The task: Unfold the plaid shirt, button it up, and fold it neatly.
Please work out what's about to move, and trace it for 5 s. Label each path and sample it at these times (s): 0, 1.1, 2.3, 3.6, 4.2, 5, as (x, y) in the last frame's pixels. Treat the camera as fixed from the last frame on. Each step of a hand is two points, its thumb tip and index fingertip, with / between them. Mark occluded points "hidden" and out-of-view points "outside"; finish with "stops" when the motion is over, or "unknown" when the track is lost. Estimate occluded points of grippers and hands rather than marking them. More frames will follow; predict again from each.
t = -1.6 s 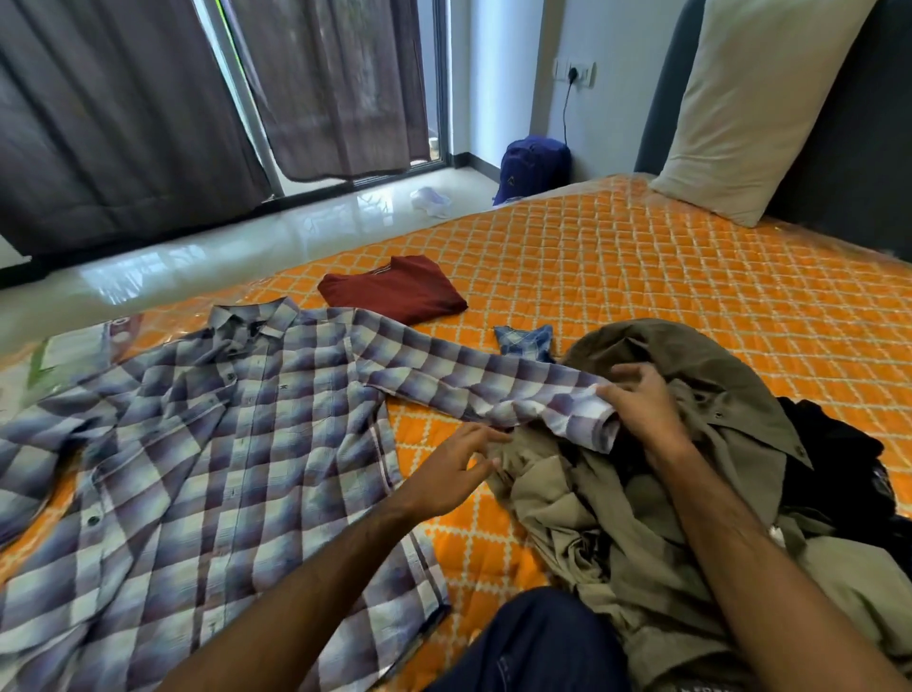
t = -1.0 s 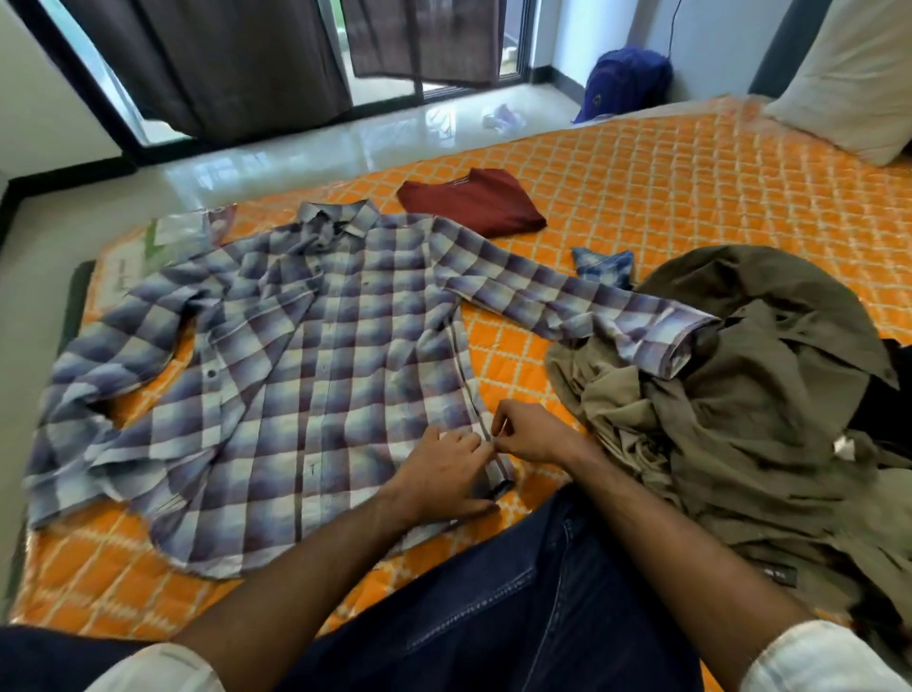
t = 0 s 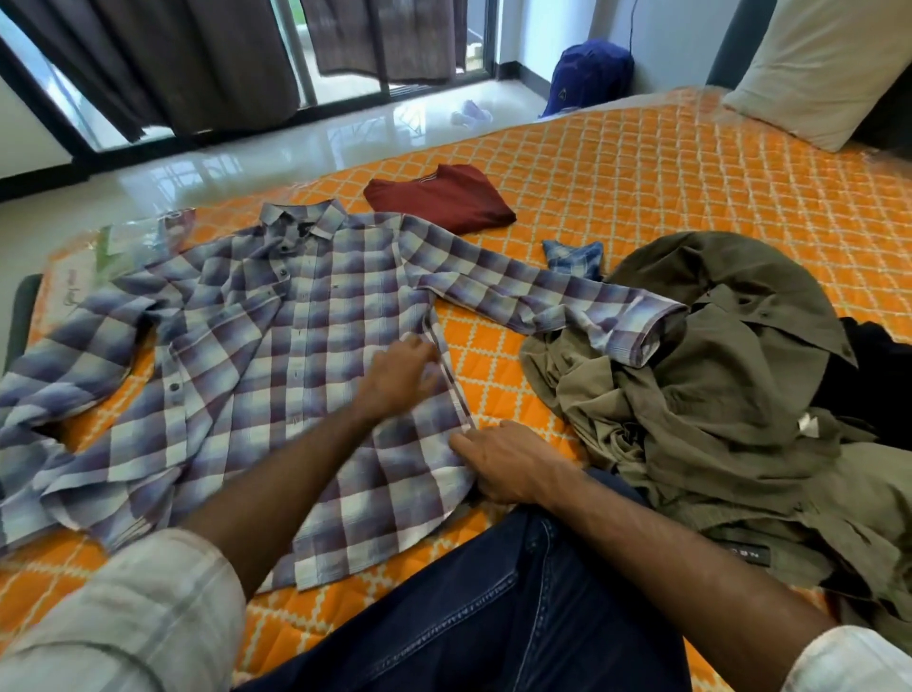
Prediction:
purple and white plaid shirt: (302, 357) (376, 377) (293, 369) (264, 378) (235, 387) (293, 379)
left hand: (440, 368)/(439, 356) (438, 256)/(435, 254) (399, 571)/(404, 534) (164, 454)/(148, 441) (218, 506)/(220, 507) (147, 573)/(161, 527)
right hand: (474, 472)/(461, 450) (483, 476)/(474, 464) (451, 541)/(442, 517) (186, 470)/(183, 459) (198, 422)/(215, 437) (329, 468)/(317, 471)

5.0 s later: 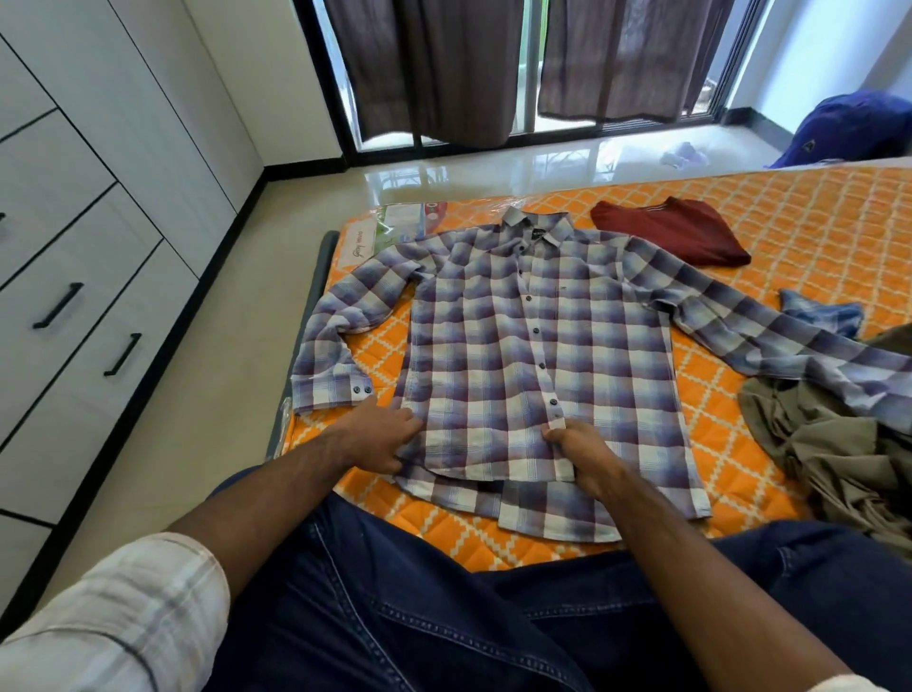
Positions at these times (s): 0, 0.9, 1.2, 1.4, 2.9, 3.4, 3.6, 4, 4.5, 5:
purple and white plaid shirt: (539, 350) (518, 347) stops
left hand: (400, 459)/(412, 430) (364, 460)/(357, 458) (461, 437)/(454, 435) (514, 425)/(500, 419) (512, 422)/(508, 418) (508, 419)/(506, 416) (508, 420)/(508, 418) (507, 420)/(507, 416) (512, 409)/(508, 421) (505, 425)/(507, 420)
right hand: (546, 433)/(534, 432) (492, 465)/(492, 453) (487, 477)/(489, 464) (476, 468)/(477, 465) (529, 419)/(529, 425) (522, 424)/(518, 422) (523, 424)/(520, 422) (524, 424)/(522, 418) (519, 426)/(517, 423) (517, 427)/(517, 430)

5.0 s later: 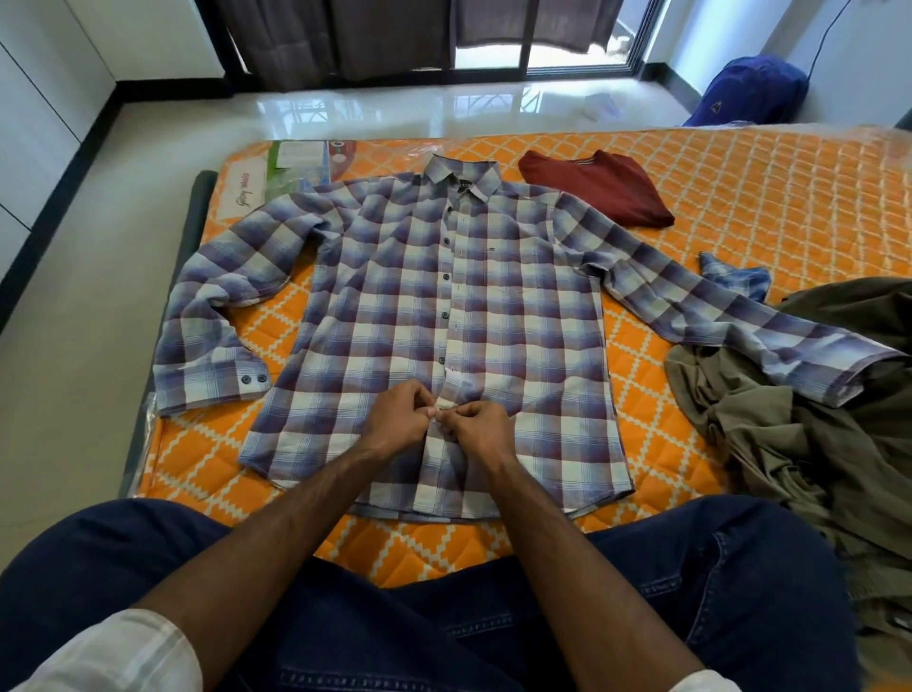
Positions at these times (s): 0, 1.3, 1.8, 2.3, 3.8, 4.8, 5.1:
left hand: (430, 411)/(433, 406) (438, 359)/(440, 352) (438, 356)/(439, 351) (435, 353)/(437, 352) (434, 359)/(427, 343) (443, 395)/(438, 359) (418, 500)/(414, 476)
right hand: (444, 414)/(444, 416) (451, 364)/(454, 367) (458, 360)/(455, 363) (456, 357)/(450, 355) (447, 362)/(448, 362) (509, 480)/(529, 396) (510, 528)/(500, 436)

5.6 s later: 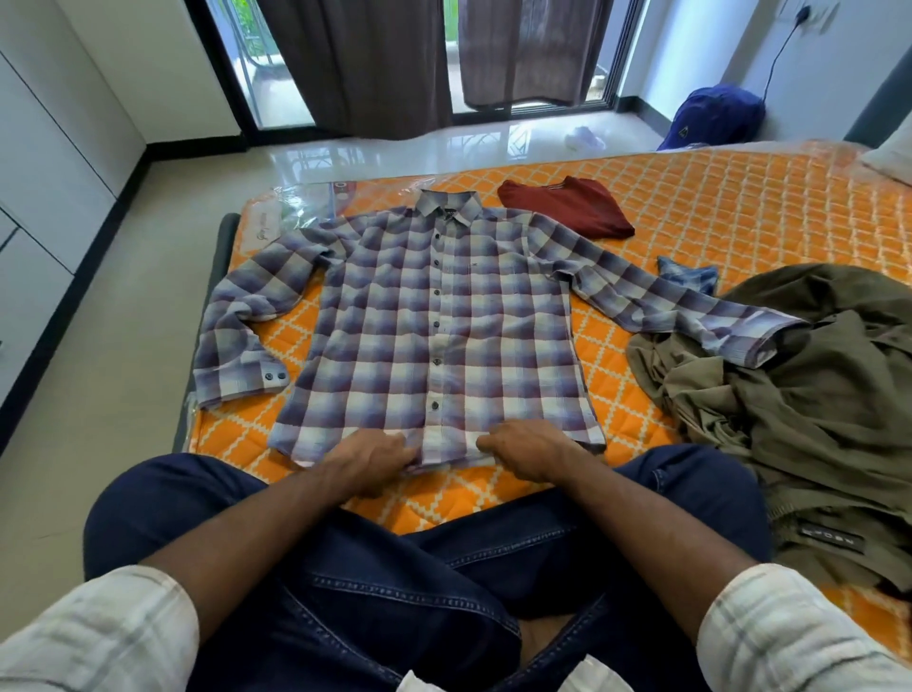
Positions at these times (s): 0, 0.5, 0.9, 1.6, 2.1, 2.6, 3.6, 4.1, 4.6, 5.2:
purple and white plaid shirt: (436, 325) (440, 345) stops
left hand: (391, 466)/(411, 450) (428, 457)/(423, 458) (429, 359)/(432, 344) (438, 343)/(439, 341) (435, 338)/(436, 338) (435, 340)/(436, 339) (433, 345)/(425, 329) (429, 334)/(426, 322) (428, 312)/(434, 307) (434, 308)/(432, 307)
right hand: (498, 450)/(484, 448) (503, 441)/(489, 449) (462, 350)/(457, 345) (456, 343)/(456, 342) (454, 341)/(447, 346) (450, 344)/(445, 346) (444, 346)/(443, 352) (469, 308)/(460, 315) (432, 309)/(446, 310) (449, 308)/(449, 314)

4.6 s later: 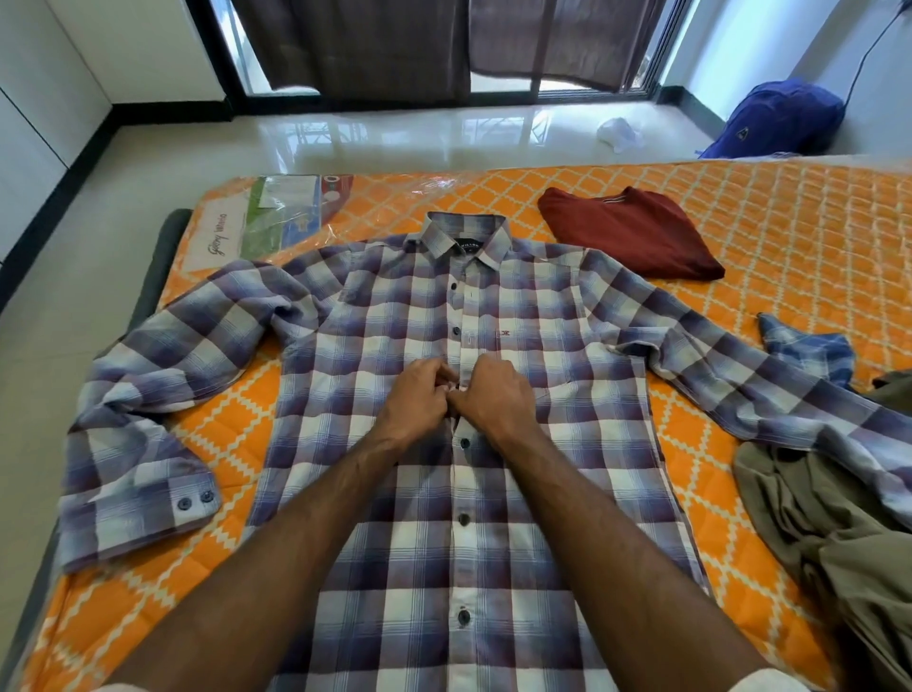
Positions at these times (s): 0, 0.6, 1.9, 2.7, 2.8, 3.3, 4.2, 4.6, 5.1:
left hand: (443, 385)/(452, 376) (451, 382)/(450, 380) (455, 378)/(454, 383) (454, 384)/(451, 382) (453, 385)/(451, 383) (456, 385)/(449, 378) (455, 443)/(454, 421) (475, 475)/(463, 421) (435, 336)/(446, 319)
right hand: (449, 382)/(469, 384) (474, 382)/(474, 391) (470, 392)/(466, 392) (472, 390)/(471, 394) (472, 392)/(471, 394) (479, 388)/(476, 390) (467, 446)/(464, 446) (461, 439)/(467, 435) (468, 328)/(477, 327)

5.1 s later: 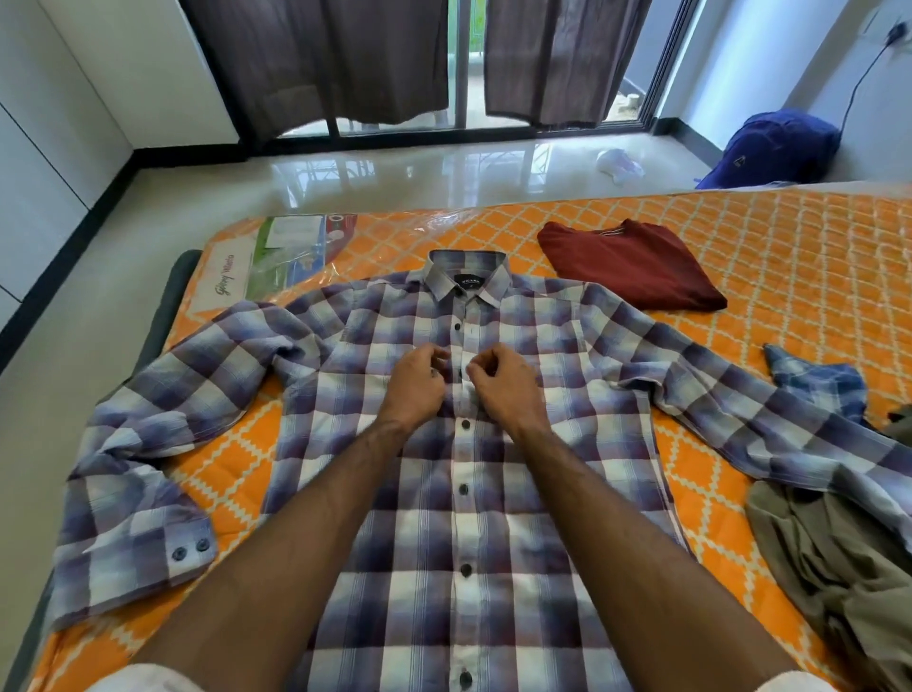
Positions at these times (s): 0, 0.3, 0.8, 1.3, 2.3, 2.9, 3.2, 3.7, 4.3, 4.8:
left hand: (435, 375)/(446, 357) (445, 369)/(453, 367) (457, 372)/(459, 371) (453, 373)/(457, 372) (455, 371)/(455, 369) (459, 371)/(450, 352) (437, 331)/(444, 324) (454, 331)/(452, 328) stops
right hand: (468, 367)/(477, 366) (475, 375)/(479, 375) (482, 372)/(476, 377) (471, 379)/(470, 384) (463, 380)/(465, 382) (471, 378)/(469, 387) (481, 337)/(481, 348) (473, 326)/(483, 329) (470, 331)/(472, 329) (473, 333)/(470, 330)

